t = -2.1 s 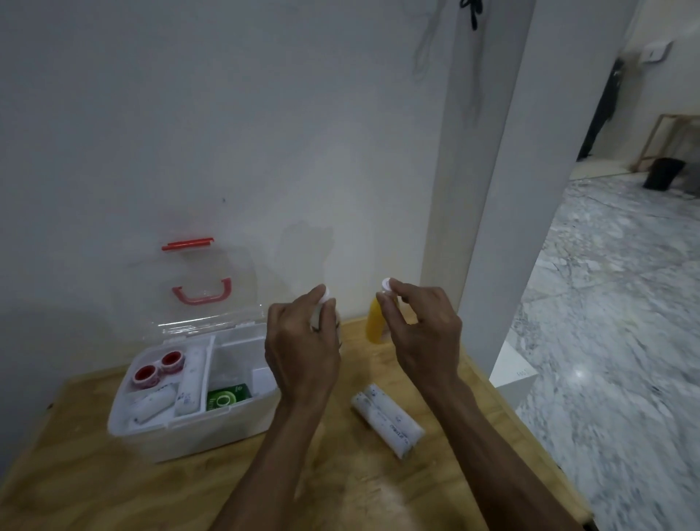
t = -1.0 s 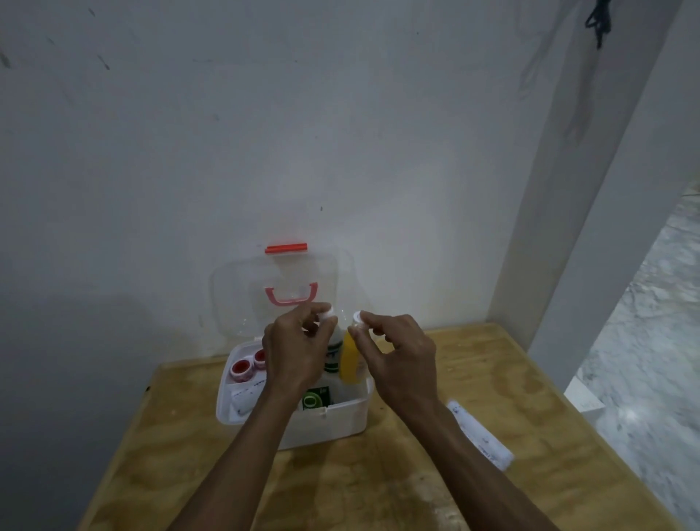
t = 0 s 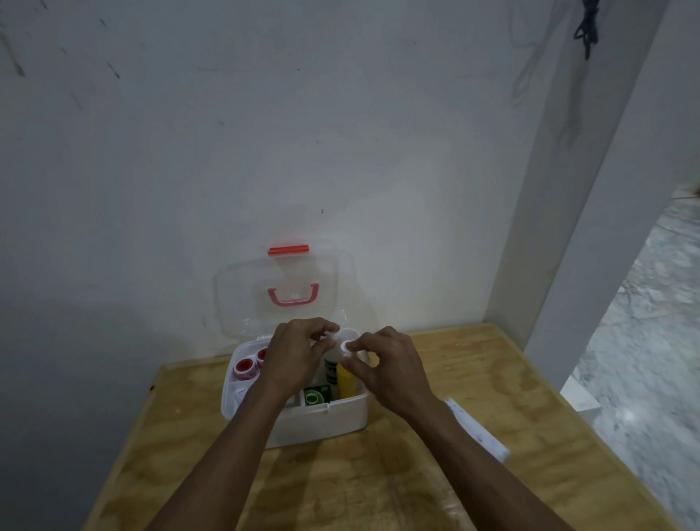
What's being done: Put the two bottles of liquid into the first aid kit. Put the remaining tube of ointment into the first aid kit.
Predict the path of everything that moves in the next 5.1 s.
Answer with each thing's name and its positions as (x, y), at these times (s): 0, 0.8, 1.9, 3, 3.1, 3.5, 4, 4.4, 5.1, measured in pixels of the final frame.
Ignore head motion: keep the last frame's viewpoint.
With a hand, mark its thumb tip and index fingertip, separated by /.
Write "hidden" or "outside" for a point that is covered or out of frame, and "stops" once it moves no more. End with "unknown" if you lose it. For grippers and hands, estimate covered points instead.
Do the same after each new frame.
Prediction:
clear bottle with green label: (330, 366) hidden (333, 351) stops
white wrapped tube: (461, 439) (461, 439) (475, 438) (451, 409) (446, 401) (356, 362) (326, 363) (339, 385) (339, 387)
white wrapped tube: (479, 429) (479, 429) (503, 427) (497, 400) (488, 395) (426, 361) (362, 356) (361, 373) (359, 384)
left hand: (332, 337)/(337, 324) (389, 348)/(384, 328) (477, 412)/(450, 397) (461, 385)/(460, 379) (451, 377)/(452, 369) (354, 343)/(349, 327) (328, 343)/(323, 333) (343, 371)/(341, 363) (346, 380)/(342, 368)
right hand: (345, 357)/(348, 343) (438, 349)/(442, 339) (476, 401)/(465, 385) (491, 376)/(492, 369) (484, 371)/(485, 363) (427, 337)/(430, 327) (367, 336)/(371, 325) (361, 357)/(364, 345) (356, 376)/(360, 367)

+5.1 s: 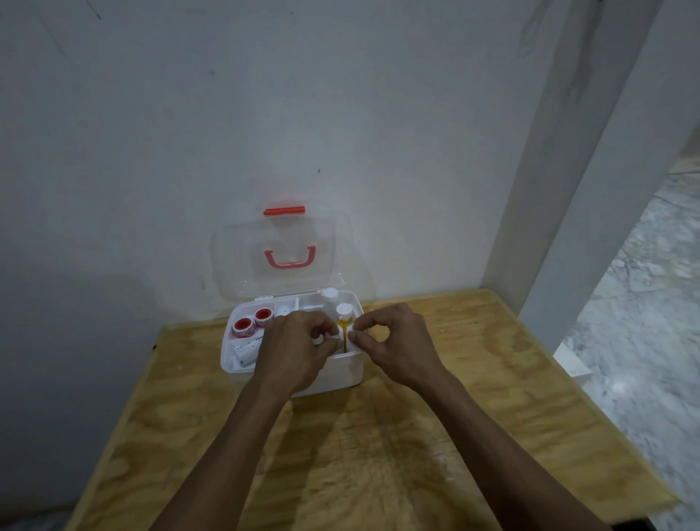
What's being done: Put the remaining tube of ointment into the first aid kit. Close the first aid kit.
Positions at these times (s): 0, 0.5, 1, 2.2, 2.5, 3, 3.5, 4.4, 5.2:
clear first aid kit lid with red handle and latch: (283, 254) (283, 254) (283, 254) (290, 265) (292, 290) (295, 320) (296, 322) (297, 325) (285, 299)
left hand: (341, 337)/(338, 326) (340, 335)/(334, 310) (319, 304)/(306, 279) (216, 257)/(228, 270) (229, 308)/(213, 291) (241, 351)/(237, 321) (266, 334)/(260, 315) (289, 367)/(256, 317) (270, 331)/(238, 292)
right hand: (351, 333)/(355, 325) (352, 331)/(356, 311) (353, 294)/(355, 281) (351, 245)/(355, 233) (351, 291)/(358, 263) (346, 338)/(349, 311) (332, 331)/(333, 315) (311, 359)/(335, 309) (297, 322)/(324, 281)

